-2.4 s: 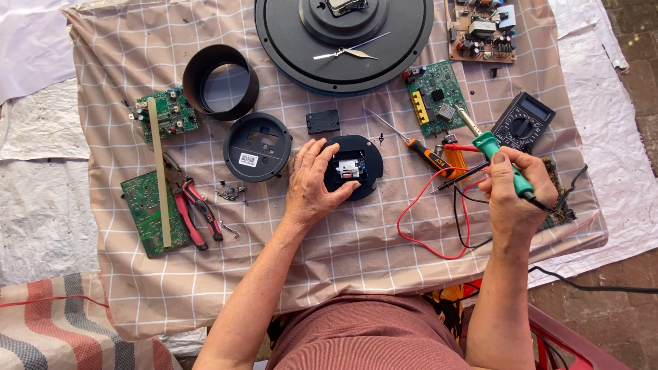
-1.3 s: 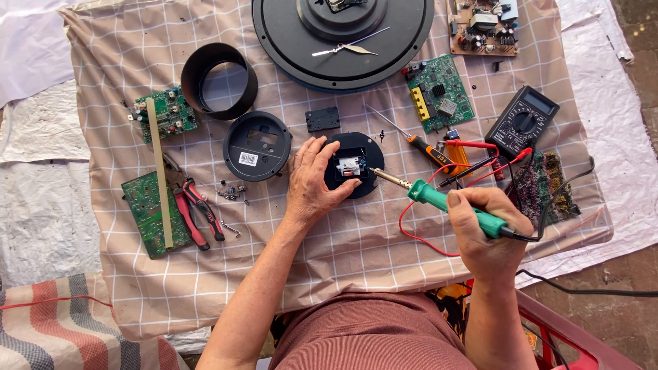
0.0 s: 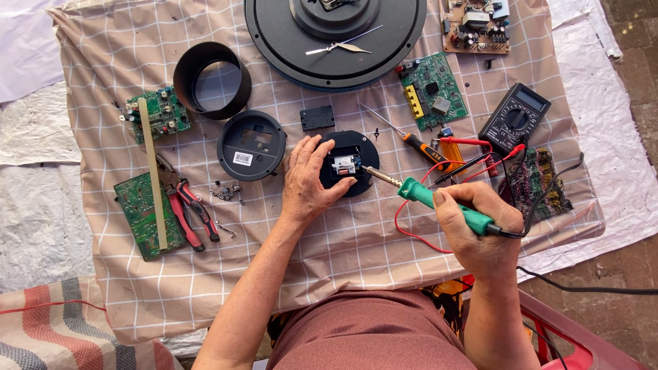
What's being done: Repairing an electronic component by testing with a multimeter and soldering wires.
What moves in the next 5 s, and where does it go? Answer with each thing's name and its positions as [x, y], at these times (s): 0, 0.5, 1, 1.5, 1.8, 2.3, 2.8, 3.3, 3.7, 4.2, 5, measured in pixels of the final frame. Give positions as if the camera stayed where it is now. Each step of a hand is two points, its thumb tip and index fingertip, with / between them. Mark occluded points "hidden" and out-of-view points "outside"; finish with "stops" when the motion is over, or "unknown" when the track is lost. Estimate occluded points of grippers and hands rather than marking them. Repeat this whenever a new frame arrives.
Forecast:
green soldering iron: [429, 197] [453, 190] [489, 162] [481, 159] [478, 159] [475, 167] [430, 198] [422, 199] stops
right hand: [438, 191]/[442, 198] [474, 189]/[471, 187] [498, 158]/[502, 158] [488, 154]/[490, 156] [484, 155]/[488, 156] [495, 168]/[492, 167] [445, 193]/[447, 198] [435, 192]/[437, 197] [433, 192]/[435, 197] [433, 199]/[430, 197] [434, 201]/[429, 199]

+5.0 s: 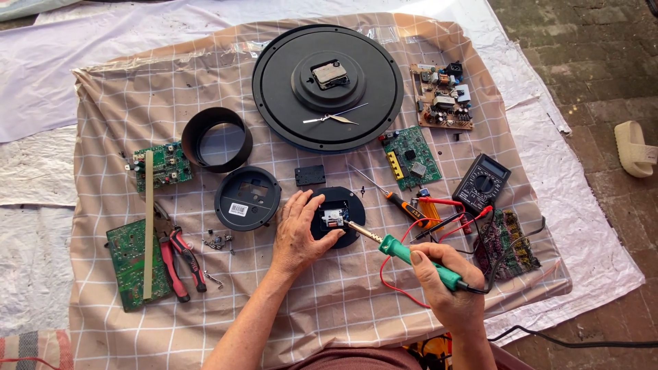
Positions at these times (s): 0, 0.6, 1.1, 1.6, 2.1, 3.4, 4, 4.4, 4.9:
green soldering iron: [405, 254] [405, 255] [405, 257] [443, 247] [469, 225] [428, 181] [420, 176] [432, 179] [423, 186]
right hand: [417, 256]/[413, 253] [416, 259]/[412, 254] [416, 262]/[413, 256] [466, 267]/[465, 254] [475, 231]/[480, 229] [423, 182]/[428, 181] [419, 178]/[424, 178] [432, 182]/[445, 176] [465, 170]/[447, 179]

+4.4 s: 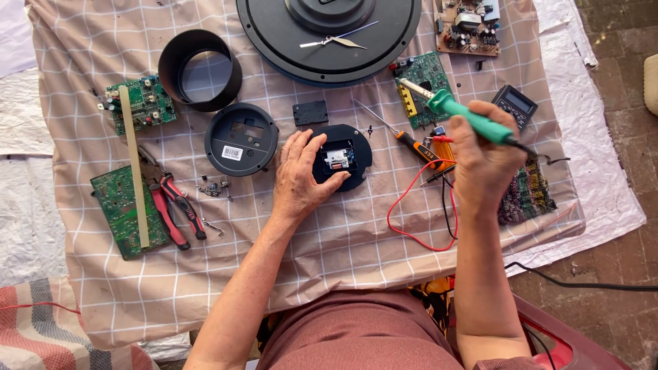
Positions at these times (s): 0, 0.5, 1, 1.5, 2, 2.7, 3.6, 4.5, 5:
green soldering iron: [455, 111] [445, 120] [444, 128] [435, 129] [434, 127] [442, 130] [463, 123] [473, 91] [469, 92]
right hand: [455, 114]/[471, 107] [500, 96]/[473, 110] [497, 113]/[470, 122] [483, 112]/[461, 123] [478, 107]/[462, 117] [491, 112]/[467, 121] [522, 111]/[489, 121] [499, 94]/[492, 93] [493, 94]/[486, 95]

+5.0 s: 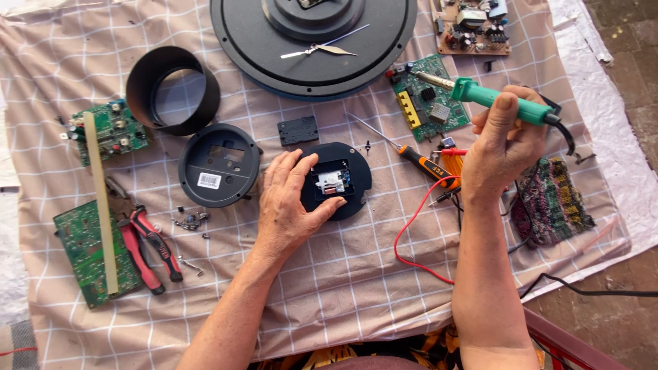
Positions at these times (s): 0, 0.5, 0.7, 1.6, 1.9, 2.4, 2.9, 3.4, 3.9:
green soldering iron: [481, 96] [474, 149] [464, 146] [450, 142] [451, 141] [474, 136] [508, 104] [498, 102] [467, 147]
right hand: [513, 97]/[503, 99] [551, 121]/[507, 131] [541, 123]/[498, 128] [516, 122]/[481, 126] [517, 119]/[483, 125] [554, 121]/[512, 121] [561, 105]/[533, 104] [540, 100]/[524, 103] [546, 130]/[505, 132]

